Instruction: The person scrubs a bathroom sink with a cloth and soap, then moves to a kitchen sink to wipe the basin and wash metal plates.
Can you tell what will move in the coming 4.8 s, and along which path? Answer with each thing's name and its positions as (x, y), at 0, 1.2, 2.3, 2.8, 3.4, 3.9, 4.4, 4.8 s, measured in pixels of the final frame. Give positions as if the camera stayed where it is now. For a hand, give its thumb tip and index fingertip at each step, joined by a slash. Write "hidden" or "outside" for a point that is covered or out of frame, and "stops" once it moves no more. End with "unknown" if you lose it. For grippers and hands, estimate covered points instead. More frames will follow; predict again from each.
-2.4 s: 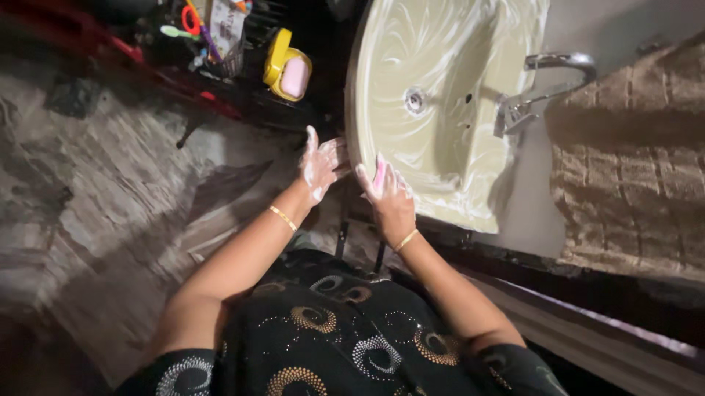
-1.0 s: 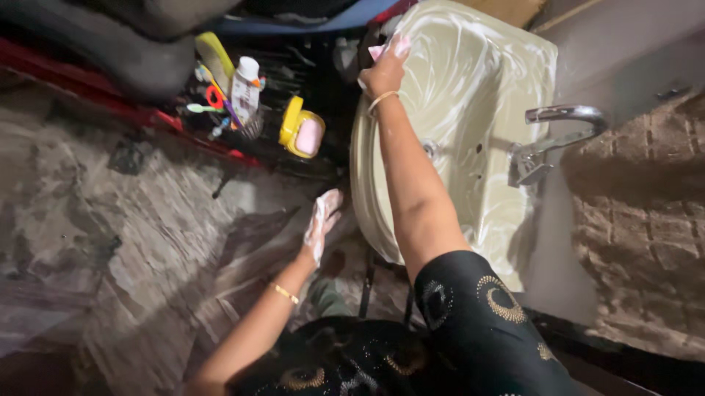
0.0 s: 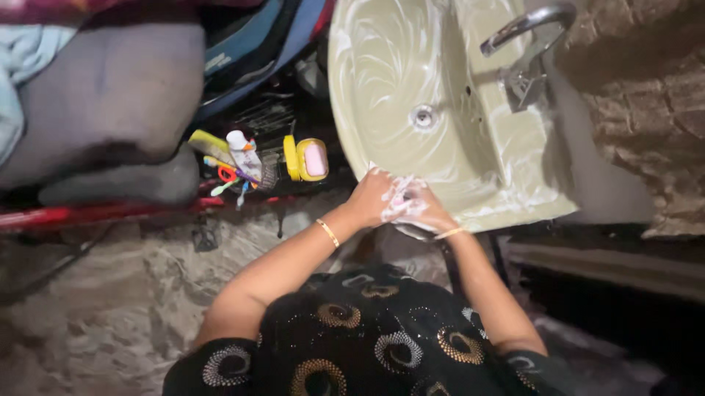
pink scrubbing cloth: (401, 194) (358, 149) (365, 40) (365, 102) (488, 14) outside (358, 80) (417, 113)
left hand: (410, 211)/(401, 196) (353, 151)/(363, 133) (370, 67)/(371, 35) (358, 65)/(346, 16) (351, 50)/(336, 5) (347, 50)/(336, 14) (354, 39)/(335, 5) (356, 47)/(337, 9)
right hand: (396, 217)/(395, 195) (428, 196)/(434, 199) (354, 52)/(365, 26) (360, 101)/(366, 86) (470, 3)/outside (359, 14)/outside (362, 81)/(365, 67) (401, 117)/(412, 96)

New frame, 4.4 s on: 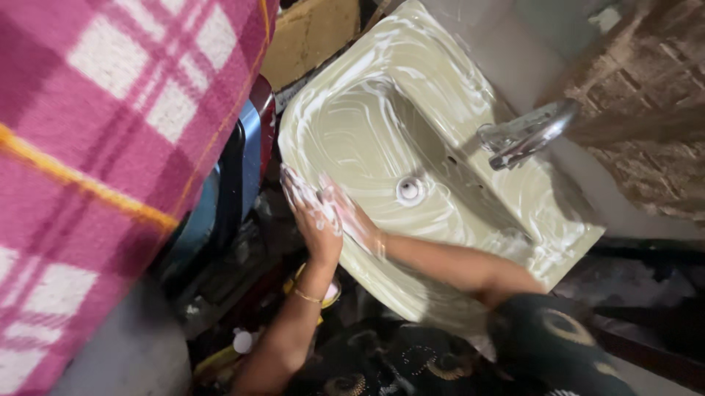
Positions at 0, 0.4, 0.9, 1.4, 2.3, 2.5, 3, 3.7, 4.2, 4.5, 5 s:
pink scrubbing cloth: (334, 200) (404, 193) (377, 146) (378, 133) (338, 191) (378, 129) (364, 120) (399, 177) (382, 140) (361, 207) (429, 219)
left hand: (326, 190)/(288, 168) (330, 193)/(290, 168) (330, 202)/(293, 175) (326, 203)/(293, 176) (322, 200)/(288, 177) (320, 205)/(289, 179) (321, 208)/(289, 181) (333, 214)/(319, 178) (348, 219)/(343, 177) (348, 208)/(343, 171) (357, 218)/(349, 184)
right hand: (341, 204)/(330, 179) (390, 205)/(388, 178) (368, 166)/(368, 140) (371, 158)/(373, 131) (337, 204)/(332, 179) (368, 150)/(368, 124) (350, 146)/(348, 119) (391, 191)/(387, 165) (375, 163)/(374, 136) (350, 219)/(347, 187) (415, 233)/(417, 205)

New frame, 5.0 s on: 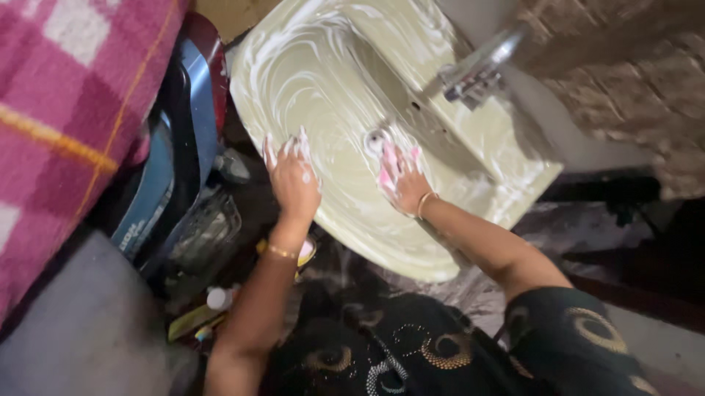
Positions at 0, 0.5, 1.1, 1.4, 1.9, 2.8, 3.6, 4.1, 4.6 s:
pink scrubbing cloth: (394, 168) (363, 179) (414, 114) (389, 111) (396, 133) (403, 104) (349, 4) (456, 121) (363, 15)
left hand: (314, 166)/(302, 129) (307, 160)/(303, 137) (316, 169)/(310, 140) (315, 172)/(313, 147) (314, 168)/(316, 151) (316, 165)/(325, 150) (315, 164)/(323, 155) stops
right hand: (381, 184)/(381, 156) (365, 183)/(369, 164) (401, 132)/(406, 113) (394, 122)/(401, 104) (400, 131)/(402, 123) (402, 136)/(397, 113) (355, 52)/(339, 29) (459, 155)/(449, 138) (377, 60)/(365, 43)

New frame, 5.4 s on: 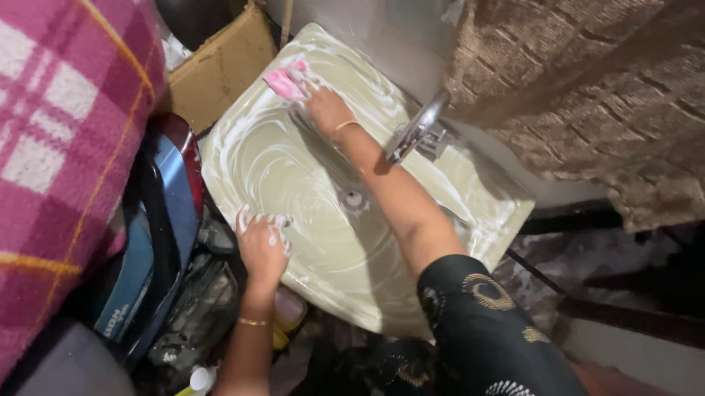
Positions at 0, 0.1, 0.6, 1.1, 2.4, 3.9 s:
pink scrubbing cloth: (286, 81) (323, 105) (318, 104) (395, 161) (328, 150) (323, 272)
left hand: (286, 236)/(288, 222) (286, 237)/(288, 224) (282, 234)/(285, 222) (280, 232)/(258, 203) (252, 206)/(209, 184) (268, 225)/(256, 216)
right hand: (309, 109)/(306, 102) (348, 137)/(330, 118) (345, 135)/(322, 116) (403, 185)/(393, 174) (336, 201)/(329, 179) (331, 303)/(320, 261)

